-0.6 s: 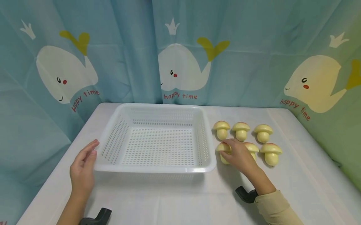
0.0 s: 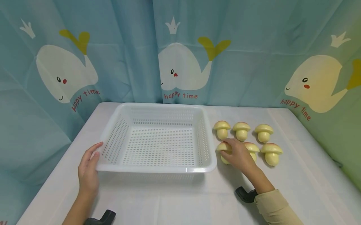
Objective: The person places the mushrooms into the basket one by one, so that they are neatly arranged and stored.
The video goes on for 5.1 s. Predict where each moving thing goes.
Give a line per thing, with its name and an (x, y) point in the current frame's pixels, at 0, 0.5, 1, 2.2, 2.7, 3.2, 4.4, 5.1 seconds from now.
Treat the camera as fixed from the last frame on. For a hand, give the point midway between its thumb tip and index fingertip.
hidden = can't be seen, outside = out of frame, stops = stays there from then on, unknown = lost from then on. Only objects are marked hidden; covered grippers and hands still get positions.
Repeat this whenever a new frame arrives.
pale yellow toy mushroom: (226, 152) (227, 152) (230, 141) (217, 123) (209, 118) (198, 113) (168, 113) (153, 115)
right hand: (224, 146) (225, 146) (228, 136) (215, 117) (207, 112) (196, 107) (164, 108) (149, 109)

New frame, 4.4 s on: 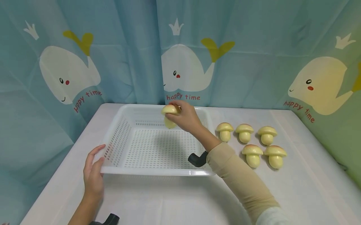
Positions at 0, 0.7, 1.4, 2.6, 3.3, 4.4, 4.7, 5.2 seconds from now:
pale yellow toy mushroom: (171, 115) (155, 117) (145, 122) (143, 131) stops
right hand: (167, 110) (152, 111) (141, 116) (141, 126) (140, 128) (157, 122) (167, 121) (188, 114)

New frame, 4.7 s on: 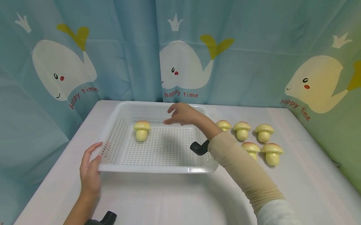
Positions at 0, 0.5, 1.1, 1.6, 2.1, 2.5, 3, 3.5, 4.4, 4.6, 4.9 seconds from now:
pale yellow toy mushroom: (250, 151) (250, 151) (250, 151) (250, 151) (250, 151) (250, 151) (250, 151) (250, 153) (250, 149) (250, 147) (247, 141)
right hand: (165, 118) (187, 112) (214, 116) (230, 123) (242, 132) (247, 137) (248, 144) (246, 148) (247, 143) (247, 141) (245, 136)

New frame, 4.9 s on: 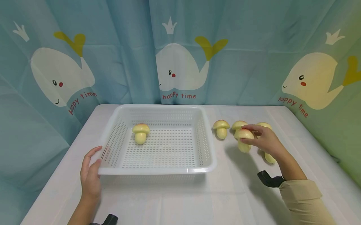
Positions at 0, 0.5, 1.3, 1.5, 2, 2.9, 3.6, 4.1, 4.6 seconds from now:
pale yellow toy mushroom: (244, 140) (238, 132) (223, 125) (217, 123) (205, 121) (180, 118) (161, 119) (159, 120) (159, 126)
right hand: (242, 134) (236, 128) (220, 120) (215, 118) (202, 116) (175, 113) (156, 114) (155, 116) (154, 122)

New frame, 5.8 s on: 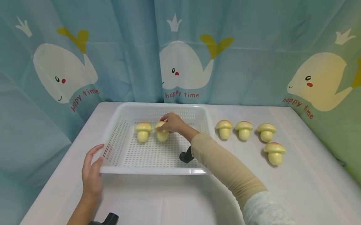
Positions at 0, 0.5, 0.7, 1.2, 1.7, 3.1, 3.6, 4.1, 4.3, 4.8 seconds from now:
right hand: (158, 127) (158, 128) (158, 128) (157, 128) (158, 126) (188, 115) (204, 115) (226, 115) (234, 116) (252, 120)

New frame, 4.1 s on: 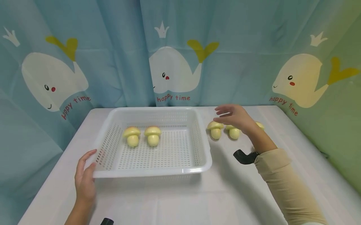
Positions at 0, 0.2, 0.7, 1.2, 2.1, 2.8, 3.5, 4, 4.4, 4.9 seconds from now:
pale yellow toy mushroom: (263, 149) (263, 149) (263, 149) (263, 149) (263, 149) (263, 150) (263, 149) (262, 145) (258, 141) (253, 138)
right hand: (215, 115) (222, 115) (239, 119) (250, 123) (262, 134) (261, 143) (260, 144) (260, 140) (257, 136) (252, 133)

